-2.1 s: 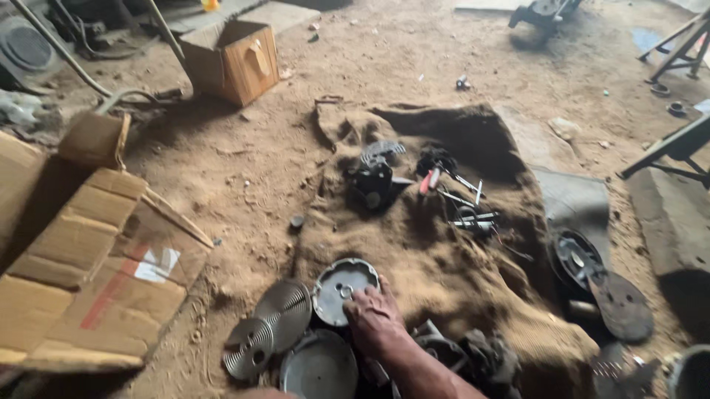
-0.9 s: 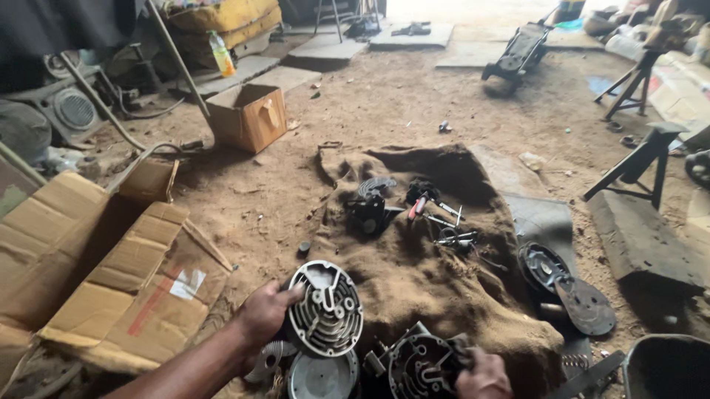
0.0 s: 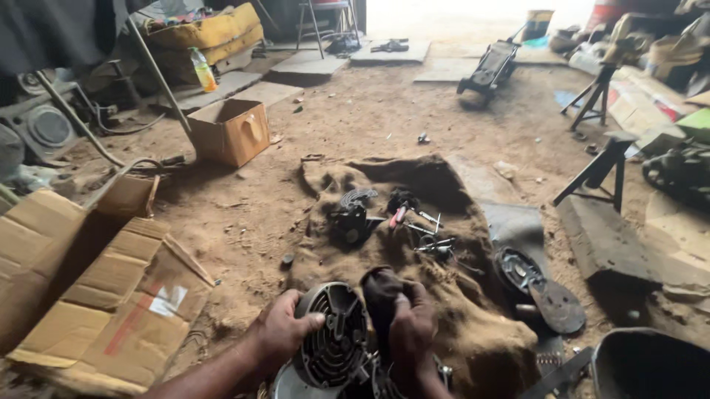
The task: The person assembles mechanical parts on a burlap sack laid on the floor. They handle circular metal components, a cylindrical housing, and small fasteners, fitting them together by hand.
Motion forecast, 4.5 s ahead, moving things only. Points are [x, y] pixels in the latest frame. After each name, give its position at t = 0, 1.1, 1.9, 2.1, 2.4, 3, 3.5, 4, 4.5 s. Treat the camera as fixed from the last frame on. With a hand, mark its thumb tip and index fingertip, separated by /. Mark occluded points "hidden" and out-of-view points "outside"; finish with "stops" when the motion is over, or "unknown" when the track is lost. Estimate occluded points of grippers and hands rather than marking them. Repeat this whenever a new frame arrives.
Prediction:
round ribbed metal housing plate: [331, 334] [365, 325] [347, 332] [336, 341] [354, 302] [323, 324] [349, 304] [329, 308] [356, 309]
dark cleaning rag: [382, 295] [396, 306] [360, 285] [348, 292] [390, 305] [328, 284] [398, 277] [367, 338] [357, 330]
left hand: [323, 312]/[325, 305] [349, 339]/[347, 314] [349, 329]/[348, 336] [338, 329]/[330, 330] [344, 321]/[345, 303] [345, 322]/[341, 324] [341, 316]/[341, 297] [324, 294]/[334, 281] [330, 295]/[338, 313]
right hand: [390, 292]/[383, 283] [406, 293]/[383, 292] [354, 307]/[350, 301] [364, 305]/[357, 291] [399, 299]/[390, 290] [327, 318]/[330, 291] [387, 303]/[387, 278] [379, 303]/[365, 296] [393, 304]/[387, 292]

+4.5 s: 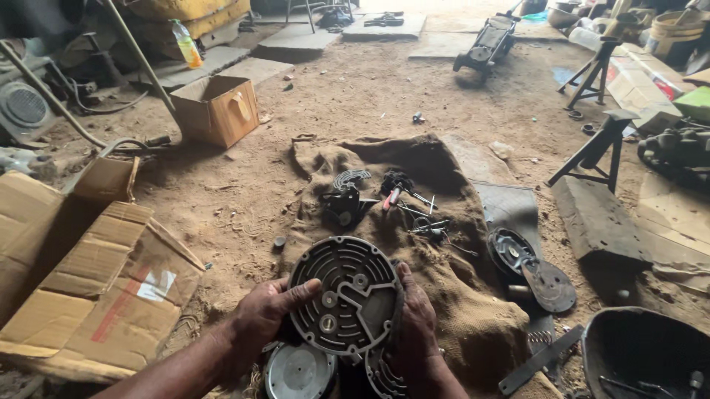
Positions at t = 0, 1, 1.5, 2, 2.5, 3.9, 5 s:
round ribbed metal housing plate: [345, 295] [294, 289] [311, 282] [309, 296] [312, 291] [411, 364] [396, 356]
dark cleaning rag: [347, 316] [324, 302] [340, 307] [382, 304] [524, 276] [541, 283] [541, 283]
left hand: [317, 281]/[326, 299] [274, 253]/[280, 277] [303, 253]/[294, 273] [290, 252]/[298, 273] [313, 280]/[306, 278] [317, 361]/[330, 317] [308, 382]/[315, 337]
right hand: [384, 290]/[377, 276] [318, 323]/[322, 307] [334, 327]/[335, 304] [392, 293]/[383, 277] [515, 271]/[522, 282] [419, 346]/[448, 318] [369, 393]/[410, 326]

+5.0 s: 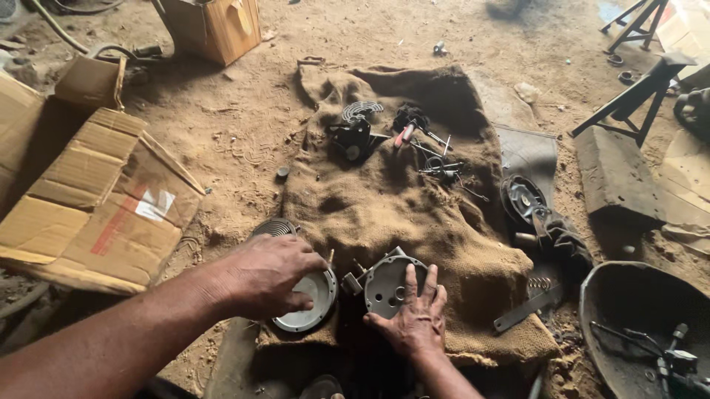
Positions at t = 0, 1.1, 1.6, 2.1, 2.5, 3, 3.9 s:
round ribbed metal housing plate: [397, 290] [394, 282] [392, 281] [389, 280] [387, 280] [408, 269] [407, 313]
left hand: [312, 309]/[320, 267] [280, 337]/[281, 301] unknown
right hand: [367, 321]/[413, 264] [407, 282]/[432, 280] unknown

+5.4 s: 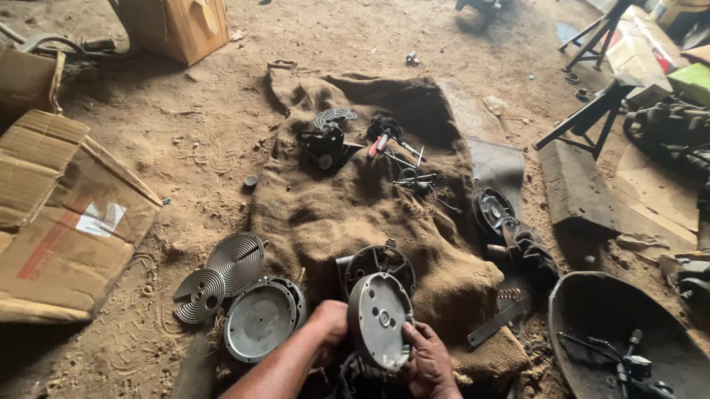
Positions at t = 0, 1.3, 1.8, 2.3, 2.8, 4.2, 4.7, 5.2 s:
round ribbed metal housing plate: [380, 320] [384, 307] [381, 353] [380, 315] [377, 289] [373, 291] [375, 301] [384, 306]
left hand: [357, 314]/[353, 323] [356, 302]/[354, 290] [353, 353]/[343, 339] [350, 301]/[345, 290] [348, 263]/[346, 257] [345, 276]/[326, 264] [348, 288]/[328, 279] [335, 264]/[318, 259]
right hand: [406, 325]/[404, 321] [422, 314]/[424, 306] [417, 342]/[415, 337] [416, 311]/[418, 304] [406, 287]/[411, 281] [403, 288]/[409, 274] [407, 292]/[409, 280] [419, 271]/[428, 264]

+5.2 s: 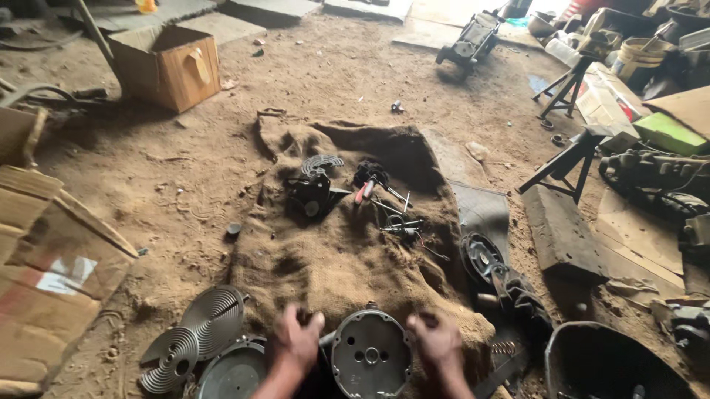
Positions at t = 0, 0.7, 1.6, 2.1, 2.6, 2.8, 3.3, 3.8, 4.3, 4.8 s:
small cylindrical solenoid with wires: [409, 233] [409, 233] [409, 233] [399, 222] [343, 233] [318, 238] stops
bunch of long bolts and screws: [397, 227] [399, 207] [342, 229] [349, 224] stops
long steel bolts: hidden hidden [375, 173] [375, 173] [375, 173] [375, 173] [382, 215] [362, 218] [342, 222] [342, 222]
handful of small dark screws: hidden hidden hidden hidden hidden hidden hidden [391, 195] [381, 196] [381, 206]
left hand: [323, 313]/[306, 307] [349, 266]/[331, 238] [341, 273]/[323, 249] [341, 272]/[322, 249] [335, 271]/[317, 250] [336, 272]/[320, 254] [338, 268]/[321, 252] [339, 271]/[322, 254] [340, 269]/[325, 252] [340, 271]/[323, 263]
right hand: [412, 317]/[421, 309] [412, 212]/[398, 195] [352, 228]/[343, 218] [387, 219]/[398, 208] [322, 239]/[320, 230] [363, 212]/[366, 215] [392, 220]/[404, 217] [358, 201]/[354, 198] [375, 208]/[374, 205] [382, 214]/[387, 216]

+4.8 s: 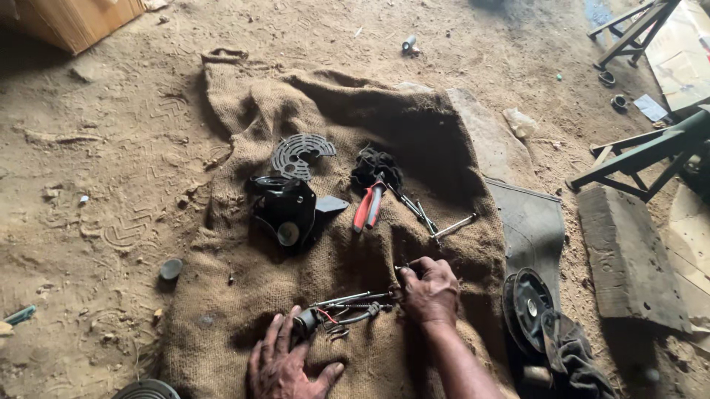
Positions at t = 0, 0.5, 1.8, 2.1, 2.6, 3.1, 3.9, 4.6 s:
handful of small dark screws: [406, 267] [407, 272] [419, 275] [443, 287] [415, 274] [487, 288] [460, 270] [415, 287]
right hand: [405, 269]/[412, 270] [418, 270]/[423, 271] [429, 296]/[421, 287] [444, 295]/[442, 290] [404, 275]/[415, 265] [494, 272]/[489, 263] [467, 279]/[455, 260] [429, 295]/[412, 278]

